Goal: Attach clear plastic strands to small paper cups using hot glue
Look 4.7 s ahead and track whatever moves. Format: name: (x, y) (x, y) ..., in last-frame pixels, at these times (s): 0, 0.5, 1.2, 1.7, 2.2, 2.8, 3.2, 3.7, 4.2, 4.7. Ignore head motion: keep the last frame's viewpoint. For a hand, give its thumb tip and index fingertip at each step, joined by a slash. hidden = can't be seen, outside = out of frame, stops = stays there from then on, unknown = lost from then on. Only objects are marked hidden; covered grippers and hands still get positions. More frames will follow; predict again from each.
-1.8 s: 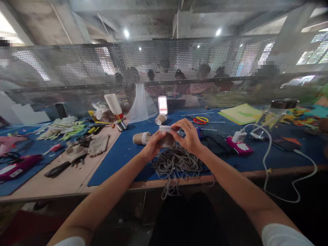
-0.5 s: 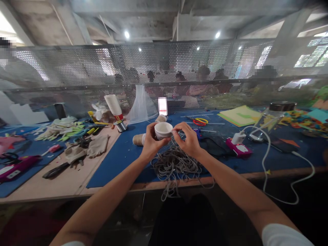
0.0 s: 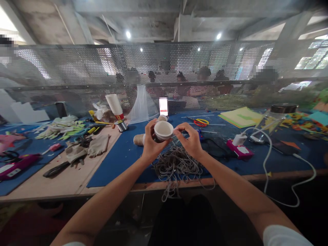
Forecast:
left hand: (172, 139)/(157, 121) (172, 140)/(163, 124) (169, 137)/(160, 122) (167, 135)/(161, 123) (168, 136)/(163, 123) (170, 138)/(164, 124) (172, 139)/(163, 123) (169, 136)/(162, 125) (170, 137)/(164, 126) (166, 134)/(161, 125)
right hand: (176, 131)/(176, 133) (179, 127)/(176, 131) (198, 134)/(200, 133) (196, 134)/(201, 138) (196, 134)/(201, 138) (204, 123)/(203, 123) (179, 137)/(176, 127) (195, 116)/(194, 116) (197, 122)/(199, 121) (199, 121)/(201, 121)

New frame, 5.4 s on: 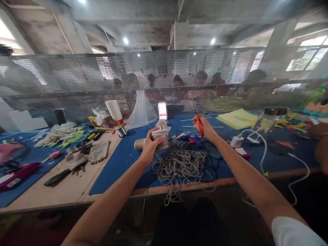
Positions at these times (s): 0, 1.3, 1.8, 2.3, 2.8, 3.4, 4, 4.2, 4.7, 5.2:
twine-wrapped paper cup: (161, 139) (158, 135) (158, 134) (158, 134) (157, 133) (156, 133) (157, 134) (156, 134) (163, 137) (163, 138)
red and yellow scissors: (198, 121) (181, 139) (182, 139) (182, 139) (183, 138) (182, 139) (185, 135) (185, 141) (185, 128) (182, 130)
left hand: (165, 137)/(159, 128) (166, 137)/(157, 127) (165, 137)/(156, 126) (166, 137)/(155, 125) (166, 137)/(155, 125) (164, 137)/(153, 124) (163, 138)/(156, 128) (162, 138)/(155, 129) (169, 143)/(164, 136) (171, 143)/(164, 136)
right hand: (193, 125)/(193, 120) (185, 145)/(184, 139) (186, 143)/(186, 139) (187, 143)/(186, 139) (185, 143)/(186, 140) (185, 144)/(185, 138) (182, 141)/(183, 149) (183, 149)/(185, 155) (170, 136)/(177, 135) (169, 137)/(174, 136)

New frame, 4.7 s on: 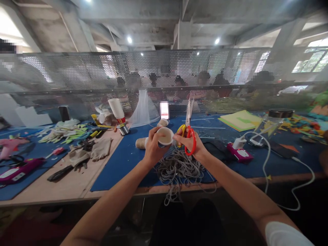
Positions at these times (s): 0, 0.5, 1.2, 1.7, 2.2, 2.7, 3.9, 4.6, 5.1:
twine-wrapped paper cup: (165, 137) (164, 137) (166, 141) (168, 142) stops
red and yellow scissors: (188, 128) (185, 130) (182, 133) (187, 140) (186, 159) (187, 156) (194, 129) (200, 126) (203, 128)
left hand: (170, 142)/(165, 136) (173, 143)/(166, 136) (170, 139)/(168, 142) (167, 139)/(167, 141) (167, 139)/(167, 141) (168, 139)/(168, 142) (166, 137)/(167, 138) stops
right hand: (172, 136)/(179, 135) (171, 137)/(176, 136) (171, 138)/(175, 138) (179, 141)/(180, 150) (182, 159)/(188, 172) (181, 153)/(190, 166) (193, 130)/(198, 130) (200, 126)/(203, 124) (174, 130)/(173, 128)

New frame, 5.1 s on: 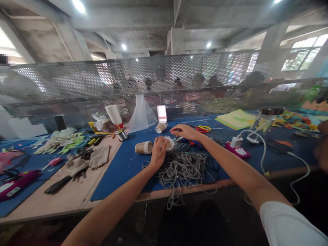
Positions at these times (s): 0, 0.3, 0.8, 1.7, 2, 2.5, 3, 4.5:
left hand: (166, 141)/(168, 141) (166, 141)/(169, 141) (170, 143)/(169, 141) (174, 147)/(167, 137) (174, 147)/(169, 138) (173, 149)/(171, 140) (172, 146)/(170, 140) (174, 149)/(169, 140)
right hand: (173, 133)/(171, 131) (167, 141)/(167, 139) (181, 123)/(180, 125) (178, 138)/(171, 136) (179, 139)/(174, 138) (177, 142)/(175, 141) (177, 141)/(174, 140) (176, 148)/(173, 147)

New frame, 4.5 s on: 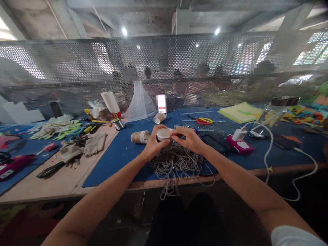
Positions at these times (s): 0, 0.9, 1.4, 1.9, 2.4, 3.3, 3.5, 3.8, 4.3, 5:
left hand: (171, 139)/(166, 129) (168, 133)/(166, 128) stops
right hand: (173, 137)/(169, 137) (173, 134)/(171, 129) (174, 132)/(172, 133) (172, 134)/(169, 134) (171, 135)/(169, 129) (173, 134)/(171, 131) (173, 134)/(171, 133) (173, 134)/(171, 131) (173, 133)/(171, 130) (174, 129)/(173, 130)

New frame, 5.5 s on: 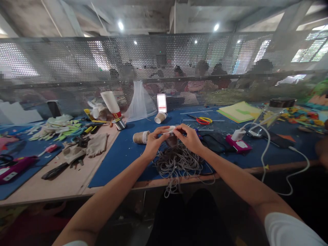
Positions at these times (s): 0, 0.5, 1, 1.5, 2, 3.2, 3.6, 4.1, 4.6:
twine-wrapped paper cup: (171, 136) (171, 138) (170, 138) (167, 133) (164, 131) stops
blue hot glue gun: hidden hidden (188, 131) (193, 130) (195, 117) (190, 122) (181, 133) stops
left hand: (169, 133)/(171, 133) (169, 134)/(168, 132) (168, 133)/(168, 128) (165, 132)/(165, 128) (161, 128)/(161, 128) stops
right hand: (175, 131)/(174, 132) (174, 132)/(173, 132) (184, 123)/(182, 123) (191, 134)/(198, 136) (196, 119)/(195, 123) (185, 128)/(183, 127) (178, 140)/(180, 137) stops

